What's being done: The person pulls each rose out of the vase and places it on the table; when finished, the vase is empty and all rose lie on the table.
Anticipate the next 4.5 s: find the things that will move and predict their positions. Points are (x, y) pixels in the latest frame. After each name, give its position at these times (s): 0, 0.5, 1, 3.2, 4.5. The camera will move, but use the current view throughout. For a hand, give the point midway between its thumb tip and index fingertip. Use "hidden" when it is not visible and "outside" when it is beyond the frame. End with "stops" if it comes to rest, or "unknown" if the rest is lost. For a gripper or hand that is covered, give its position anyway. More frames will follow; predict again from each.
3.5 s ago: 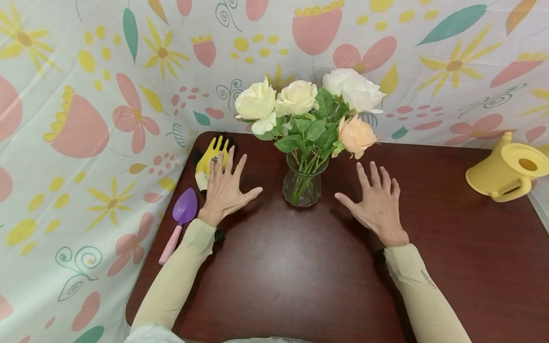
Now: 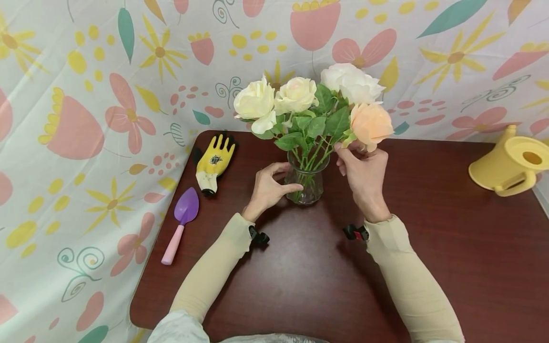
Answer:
peach rose: (353, 136) (365, 126) (396, 108) (451, 178) hidden
right hand: (348, 148) (360, 137) (389, 120) (460, 178) unknown

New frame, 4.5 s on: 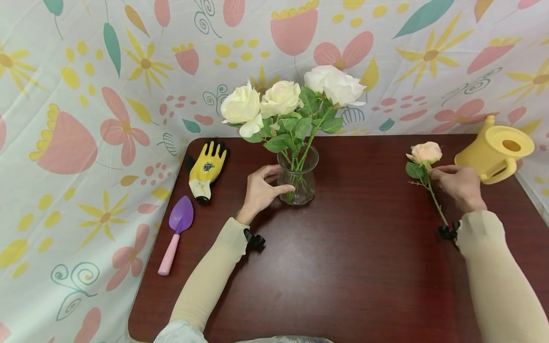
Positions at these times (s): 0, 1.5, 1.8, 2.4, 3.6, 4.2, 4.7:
white rose: (337, 98) (337, 98) (337, 98) (337, 100) (346, 101) (354, 99) (370, 95)

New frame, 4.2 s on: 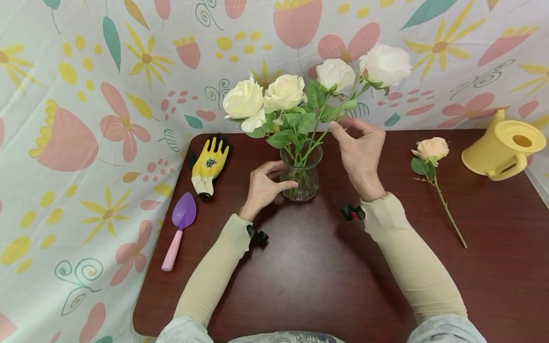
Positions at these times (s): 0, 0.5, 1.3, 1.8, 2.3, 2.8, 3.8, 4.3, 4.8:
white rose: (359, 93) (377, 89) (438, 82) (460, 93) (462, 116) (435, 144) (424, 176) (420, 177) (418, 177)
right hand: (340, 122) (361, 113) (423, 93) (455, 102) (459, 122) (441, 150) (432, 179) (429, 182) (429, 182)

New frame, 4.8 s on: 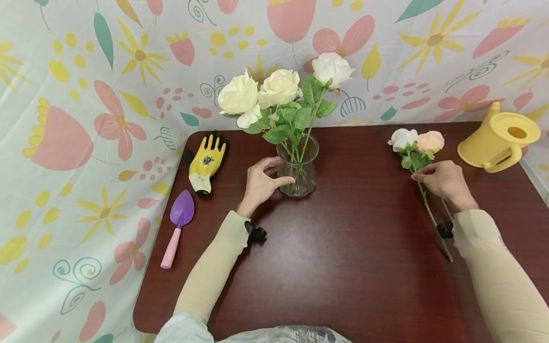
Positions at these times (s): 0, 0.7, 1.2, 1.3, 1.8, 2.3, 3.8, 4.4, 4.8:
white rose: (323, 94) (323, 94) (323, 94) (323, 94) (323, 94) (323, 94) (325, 97) (332, 95) (339, 91)
right hand: (425, 176) (422, 175) (402, 161) (396, 158) (357, 145) (331, 132) (320, 123) (326, 115) (334, 108)

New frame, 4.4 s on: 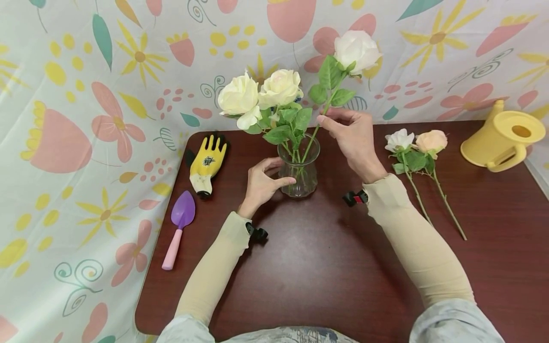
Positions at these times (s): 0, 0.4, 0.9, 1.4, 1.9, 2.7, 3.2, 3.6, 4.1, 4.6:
white rose: (333, 95) (340, 90) (356, 83) (382, 76) (414, 69) (457, 75) (444, 102) (430, 120) (407, 140) (391, 161)
right hand: (327, 115) (336, 108) (352, 99) (378, 86) (408, 76) (449, 85) (438, 110) (428, 128) (409, 149) (395, 165)

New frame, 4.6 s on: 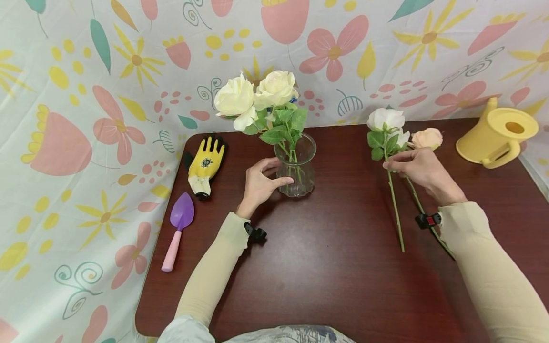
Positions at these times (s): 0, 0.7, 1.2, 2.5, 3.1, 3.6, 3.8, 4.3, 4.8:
white rose: (387, 159) (383, 167) (383, 169) (383, 170) (374, 142) stops
right hand: (391, 164) (393, 173) (395, 175) (392, 172) (386, 159) (365, 151) (353, 150) (322, 145) (303, 134)

